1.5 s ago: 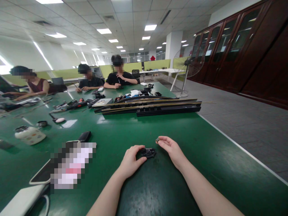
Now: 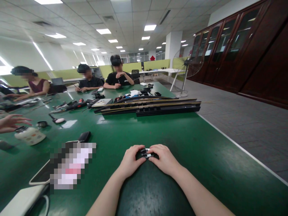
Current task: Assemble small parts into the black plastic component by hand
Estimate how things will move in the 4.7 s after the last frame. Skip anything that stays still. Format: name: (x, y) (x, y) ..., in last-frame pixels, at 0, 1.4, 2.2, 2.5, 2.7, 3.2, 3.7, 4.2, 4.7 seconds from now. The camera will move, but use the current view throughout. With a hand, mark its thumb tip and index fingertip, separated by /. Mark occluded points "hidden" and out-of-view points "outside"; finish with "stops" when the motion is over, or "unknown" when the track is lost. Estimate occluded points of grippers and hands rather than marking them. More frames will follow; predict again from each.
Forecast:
left hand: (144, 159)/(145, 148) (143, 153)/(144, 146) stops

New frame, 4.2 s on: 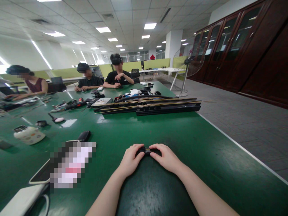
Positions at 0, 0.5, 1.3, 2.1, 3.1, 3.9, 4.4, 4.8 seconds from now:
small metallic part: (148, 150) (148, 151) (149, 152) (150, 149) (154, 142) (157, 141) stops
left hand: (143, 152)/(145, 145) (143, 152)/(145, 146) (145, 159)/(145, 146) stops

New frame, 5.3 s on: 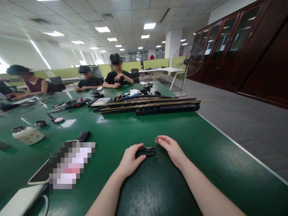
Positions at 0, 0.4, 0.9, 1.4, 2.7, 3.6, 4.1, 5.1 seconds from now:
small metallic part: (157, 140) (157, 140) (155, 141) (148, 150) (148, 148) (147, 148) (148, 148) (147, 153)
right hand: (158, 140)/(157, 138) (159, 138)/(157, 137) (156, 142)/(156, 139) (150, 157)/(147, 152) (152, 151)/(151, 144) (151, 153)/(151, 144) (152, 152)/(150, 145) (151, 161)/(147, 153)

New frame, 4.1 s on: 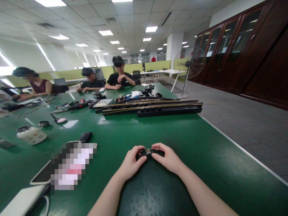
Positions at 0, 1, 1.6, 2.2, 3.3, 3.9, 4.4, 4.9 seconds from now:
small metallic part: (149, 151) (149, 155) (149, 154) (152, 148) (159, 142) stops
left hand: (145, 158)/(145, 148) (144, 164)/(145, 148) (145, 161)/(147, 151) stops
right hand: (153, 155)/(152, 147) (152, 163)/(148, 156) (152, 162)/(149, 156) (154, 151)/(153, 147) (161, 141)/(160, 138) stops

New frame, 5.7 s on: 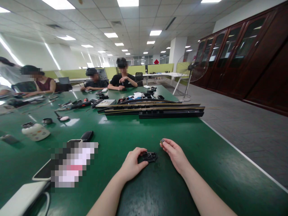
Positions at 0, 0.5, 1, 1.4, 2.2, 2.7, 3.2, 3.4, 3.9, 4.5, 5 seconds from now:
small metallic part: (162, 143) (162, 143) (162, 143) (161, 143) (161, 143) (161, 143) (161, 143) (161, 143) (161, 143) (149, 154) (149, 154)
right hand: (164, 142)/(162, 140) (163, 143)/(162, 140) (163, 143)/(162, 140) (163, 143)/(162, 140) (163, 143)/(162, 141) (163, 143)/(161, 140) (163, 143)/(162, 141) (163, 143)/(162, 140) (163, 143)/(161, 140) (152, 163)/(147, 157) (151, 162)/(147, 156)

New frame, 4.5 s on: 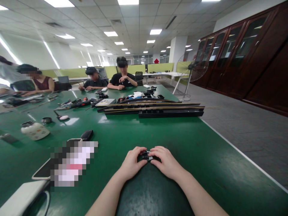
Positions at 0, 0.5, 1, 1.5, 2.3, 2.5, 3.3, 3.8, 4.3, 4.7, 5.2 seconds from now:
left hand: (146, 161)/(147, 150) (146, 161)/(147, 151) (145, 159)/(147, 149) (144, 155)/(146, 147) (147, 159)/(148, 151) stops
right hand: (152, 162)/(147, 157) (151, 161)/(147, 155) (154, 160)/(149, 150) (153, 157)/(151, 149) (154, 156)/(153, 150) stops

